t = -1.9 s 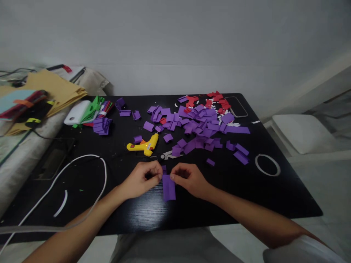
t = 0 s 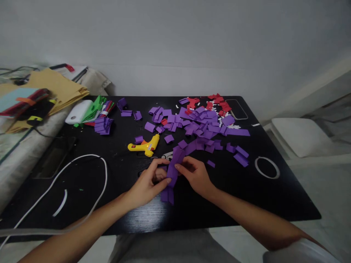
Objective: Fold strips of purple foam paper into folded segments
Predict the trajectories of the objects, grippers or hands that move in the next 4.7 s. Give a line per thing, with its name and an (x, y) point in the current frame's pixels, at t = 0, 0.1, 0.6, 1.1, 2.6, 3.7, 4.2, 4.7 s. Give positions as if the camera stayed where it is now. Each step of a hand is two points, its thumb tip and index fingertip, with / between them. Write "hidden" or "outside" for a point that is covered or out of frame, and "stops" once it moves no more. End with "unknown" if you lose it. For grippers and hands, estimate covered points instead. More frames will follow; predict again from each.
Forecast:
creased purple foam paper strip: (172, 174) (172, 173) (168, 169) (168, 169) (172, 169) (171, 195) (168, 201) (163, 193)
left hand: (170, 178)/(169, 164) (170, 176)/(168, 163) (166, 172)/(165, 163) (166, 171)/(165, 166) (164, 170)/(164, 159) (168, 175)/(167, 178) (169, 180)/(166, 186) (164, 177)/(161, 182)
right hand: (173, 165)/(176, 166) (175, 163)/(177, 165) (175, 166)/(175, 161) (172, 174)/(174, 155) (173, 173)/(177, 158) (169, 177)/(173, 177) (168, 183)/(172, 182) (171, 181)/(174, 180)

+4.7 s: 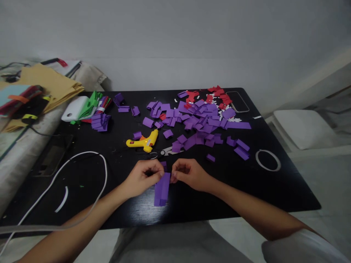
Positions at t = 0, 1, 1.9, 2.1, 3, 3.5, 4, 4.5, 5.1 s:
creased purple foam paper strip: (162, 188) (166, 183) (167, 174) (168, 173) (168, 172) (170, 180) (170, 179) (168, 176) (167, 180)
left hand: (163, 172)/(160, 178) (158, 169)/(162, 165) (164, 168)/(162, 162) (164, 169)/(166, 168) (166, 171)/(167, 169) (164, 166)/(162, 166) (165, 166)/(164, 165) (163, 164)/(165, 165) (165, 168)/(168, 163)
right hand: (170, 176)/(173, 175) (170, 168)/(172, 171) (170, 170)/(175, 162) (170, 170)/(177, 167) (171, 171)/(169, 168) (168, 176)/(169, 168) (168, 175)/(172, 164) (170, 173)/(171, 162) (170, 171)/(170, 165)

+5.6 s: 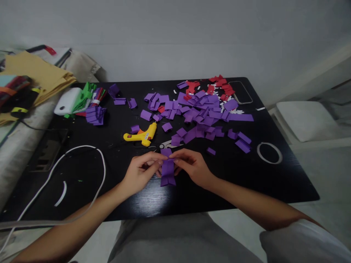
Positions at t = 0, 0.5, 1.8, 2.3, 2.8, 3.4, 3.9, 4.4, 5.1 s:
left hand: (163, 161)/(169, 160) (165, 162)/(166, 159) (170, 163)/(165, 161) (168, 163)/(164, 160) (166, 159)/(156, 149) (166, 164)/(169, 159) (165, 164)/(166, 161) (164, 165)/(167, 164) (164, 165)/(167, 164)
right hand: (172, 161)/(169, 159) (170, 162)/(174, 154) (168, 164)/(172, 159) (168, 165)/(171, 159) (169, 168)/(168, 163) (171, 162)/(170, 161) stops

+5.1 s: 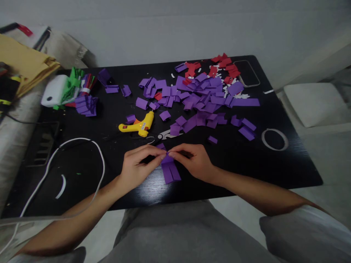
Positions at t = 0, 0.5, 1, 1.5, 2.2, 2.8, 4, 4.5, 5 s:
left hand: (162, 156)/(165, 155) (166, 157)/(165, 157) (166, 158)/(165, 160) (168, 158)/(166, 162) (167, 159)/(165, 163) (164, 158)/(161, 162) (160, 159)/(158, 162) (163, 159)/(159, 163) (162, 155)/(160, 159)
right hand: (168, 154)/(166, 154) (169, 154)/(167, 155) (168, 160)/(168, 159) (170, 161)/(170, 161) (169, 162)/(171, 161) (170, 159)/(171, 159) (169, 161)/(169, 160) (170, 162)/(173, 162) (170, 167)/(164, 149)

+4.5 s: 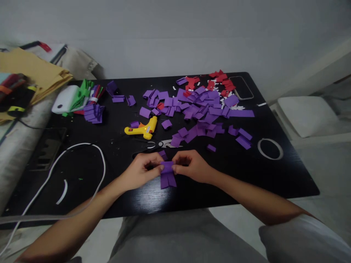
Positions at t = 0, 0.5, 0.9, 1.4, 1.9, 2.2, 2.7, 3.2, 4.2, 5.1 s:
creased purple foam paper strip: (167, 173) (166, 167) (168, 161) (164, 162) (165, 164) (168, 163) (167, 162) (167, 164) (169, 165) (167, 171)
left hand: (164, 166)/(160, 170) (164, 161)/(162, 165) (166, 164)/(165, 154) (157, 147)/(153, 154) (158, 148)/(158, 146) (161, 155)/(160, 142) (163, 156)/(162, 153) (164, 159)/(163, 155) (165, 163)/(167, 154) (164, 164)/(167, 156)
right hand: (171, 169)/(174, 168) (171, 173)/(166, 156) (168, 165)/(167, 154) (167, 169)/(168, 162) (167, 169)/(168, 163) (169, 163)/(174, 156) (169, 168)/(170, 165) (170, 166)/(175, 156) (170, 163)/(168, 153) (170, 161)/(169, 157)

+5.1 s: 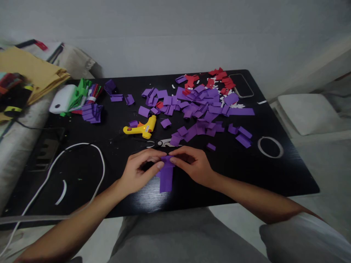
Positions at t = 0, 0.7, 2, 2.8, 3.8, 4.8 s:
right hand: (170, 161)/(168, 156) (169, 168)/(167, 159) (168, 164)/(169, 158) (169, 175)/(166, 157) (171, 169)/(166, 158) (169, 169)/(169, 162)

